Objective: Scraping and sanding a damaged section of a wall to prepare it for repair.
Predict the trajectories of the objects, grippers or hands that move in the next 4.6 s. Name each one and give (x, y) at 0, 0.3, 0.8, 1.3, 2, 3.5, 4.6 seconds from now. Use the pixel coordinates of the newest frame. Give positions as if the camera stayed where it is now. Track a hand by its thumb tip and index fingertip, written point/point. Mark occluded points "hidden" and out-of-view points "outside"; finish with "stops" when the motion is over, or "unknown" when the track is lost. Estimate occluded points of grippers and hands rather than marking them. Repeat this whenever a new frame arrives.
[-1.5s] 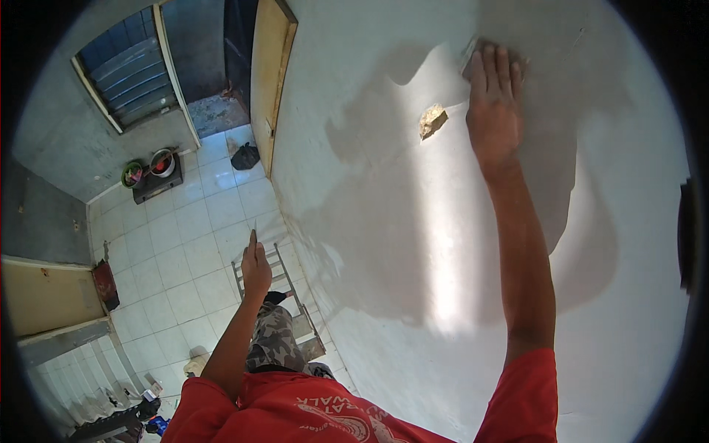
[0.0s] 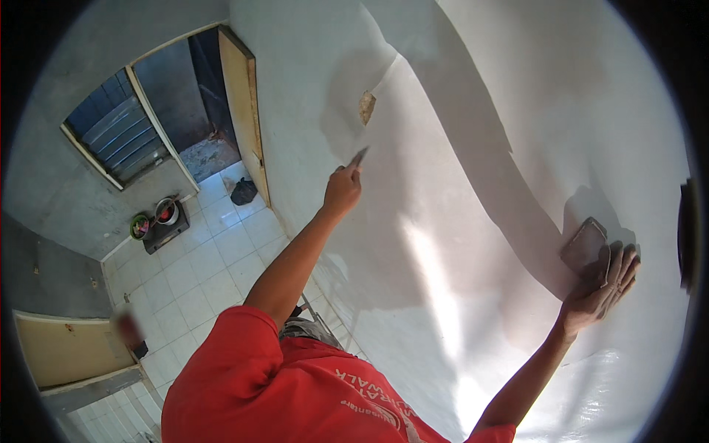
metal putty knife with wooden handle: (354, 164) (313, 153) (314, 140) (324, 131) (324, 141) (318, 131) (322, 124)
left hand: (356, 166)/(351, 152) (313, 150)/(328, 144) (313, 134)/(320, 120) (326, 125)/(335, 113) (350, 131)/(349, 127) (344, 121)/(345, 118) (341, 115)/(342, 114)
right hand: (606, 266)/(618, 246) (606, 272)/(619, 253) (611, 274)/(617, 256) (612, 273)/(615, 255) (608, 269)/(614, 253) (610, 270)/(615, 252) (613, 279)/(617, 254)

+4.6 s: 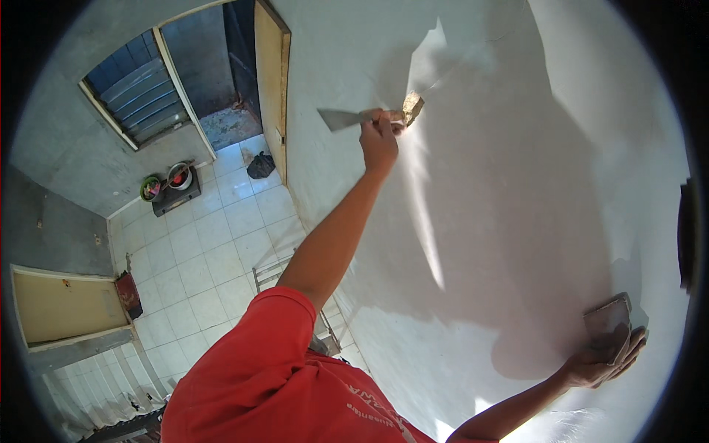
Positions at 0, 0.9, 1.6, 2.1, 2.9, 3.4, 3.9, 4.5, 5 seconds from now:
metal putty knife with wooden handle: (358, 119) (354, 118) (364, 111) (411, 148) (406, 150) (408, 142) (407, 153) (397, 145) (385, 163)
left hand: (380, 112)/(380, 111) (378, 111)/(377, 109) (390, 119)/(381, 126) (419, 165)/(413, 181) (414, 164)/(404, 174) (418, 156)/(406, 163) (412, 162)/(408, 178) (403, 152)/(400, 169) (391, 169)/(391, 187)

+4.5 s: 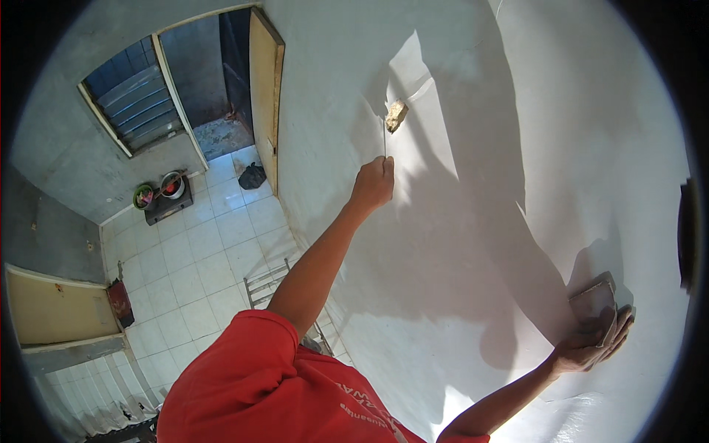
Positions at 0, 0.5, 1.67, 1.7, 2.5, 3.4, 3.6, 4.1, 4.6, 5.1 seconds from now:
metal putty knife with wooden handle: (384, 152) (373, 169) (278, 231) (282, 231) (263, 247) (276, 238) (313, 203) (397, 163) (390, 166) (368, 146)
folded piece of sandpaper: (594, 306) (596, 306) (429, 78) (426, 91) (383, 161) (377, 205) (509, 162) (580, 331) stops
left hand: (390, 158)/(387, 175) (378, 175)/(379, 192) (281, 235)/(288, 248) (284, 236)/(290, 248) (267, 250)/(273, 262) (281, 246)/(284, 257) (316, 216)/(314, 212) (403, 179)/(393, 158) (396, 177)/(386, 160) (376, 163)/(370, 155)
right hand: (607, 332)/(617, 310) (607, 332)/(619, 309) (421, 115)/(420, 90) (418, 119)/(416, 93) (379, 178)/(382, 161) (370, 218)/(375, 203) (508, 186)/(503, 152) (592, 340)/(607, 334) stops

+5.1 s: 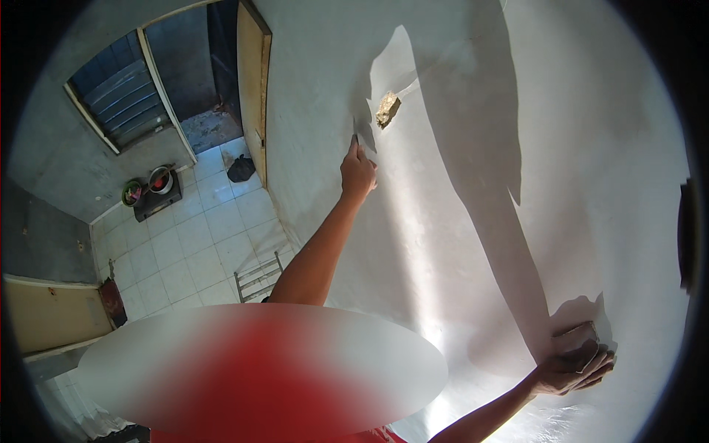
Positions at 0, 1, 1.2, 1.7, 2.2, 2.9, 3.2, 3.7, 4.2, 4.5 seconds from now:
metal putty knife with wooden handle: (357, 140) (358, 175) (358, 150) (373, 160) (348, 136) (331, 88) (333, 101) (321, 97) (343, 98) (325, 88)
left hand: (366, 158)/(360, 150) (354, 191)/(356, 166) (353, 174)/(355, 149) (371, 163)/(372, 138) (356, 149)/(351, 133) (334, 71)/(359, 77) (344, 77)/(363, 79) (353, 74)/(355, 69) (372, 79)/(374, 82) (349, 66)/(355, 67)

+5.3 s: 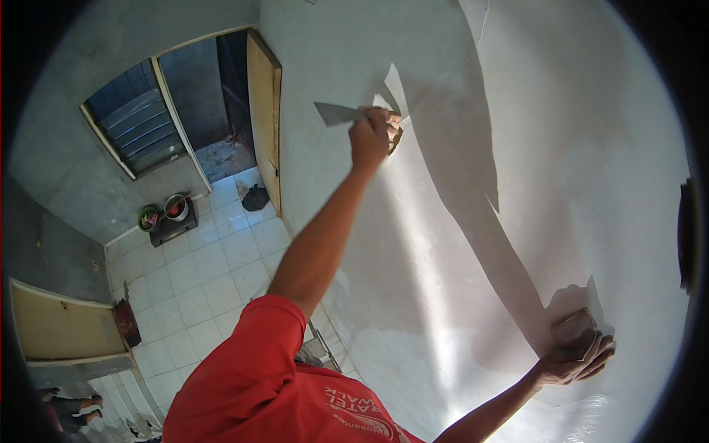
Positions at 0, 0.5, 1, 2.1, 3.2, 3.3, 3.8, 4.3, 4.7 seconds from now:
metal putty knife with wooden handle: (353, 115) (342, 104) (358, 122) (360, 118) (347, 105) (333, 107) (347, 106) (367, 103) (340, 111)
left hand: (373, 104)/(376, 108) (374, 101)/(376, 100) (377, 109)/(379, 110) (380, 108)/(384, 108) (378, 105)/(389, 114) (382, 109)/(390, 116) (380, 106)/(385, 111) (387, 113)/(387, 117) (375, 102)/(384, 105)

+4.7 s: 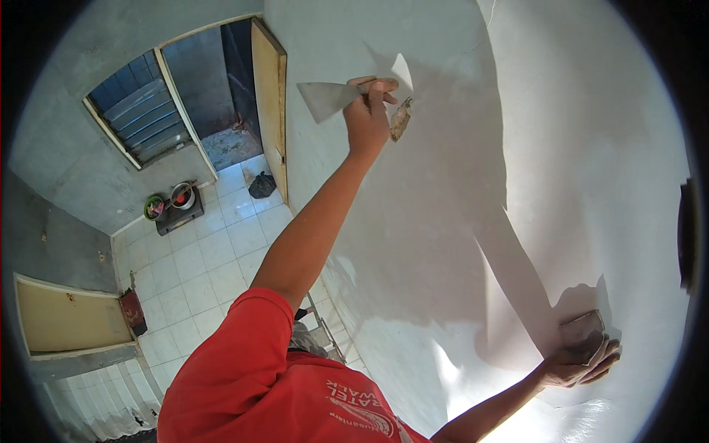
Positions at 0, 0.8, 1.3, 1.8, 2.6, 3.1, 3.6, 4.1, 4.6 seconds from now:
metal putty knife with wooden handle: (343, 95) (370, 83) (340, 76) (354, 79) (373, 94) (359, 89) (368, 84) (373, 92) (372, 86)
left hand: (379, 85)/(389, 89) (394, 84)/(401, 96) (384, 76)/(388, 83) (385, 78)/(395, 89) (391, 97)/(393, 103) (389, 87)/(397, 93) (392, 77)/(393, 87) (400, 88)/(403, 93) (402, 91)/(395, 97)

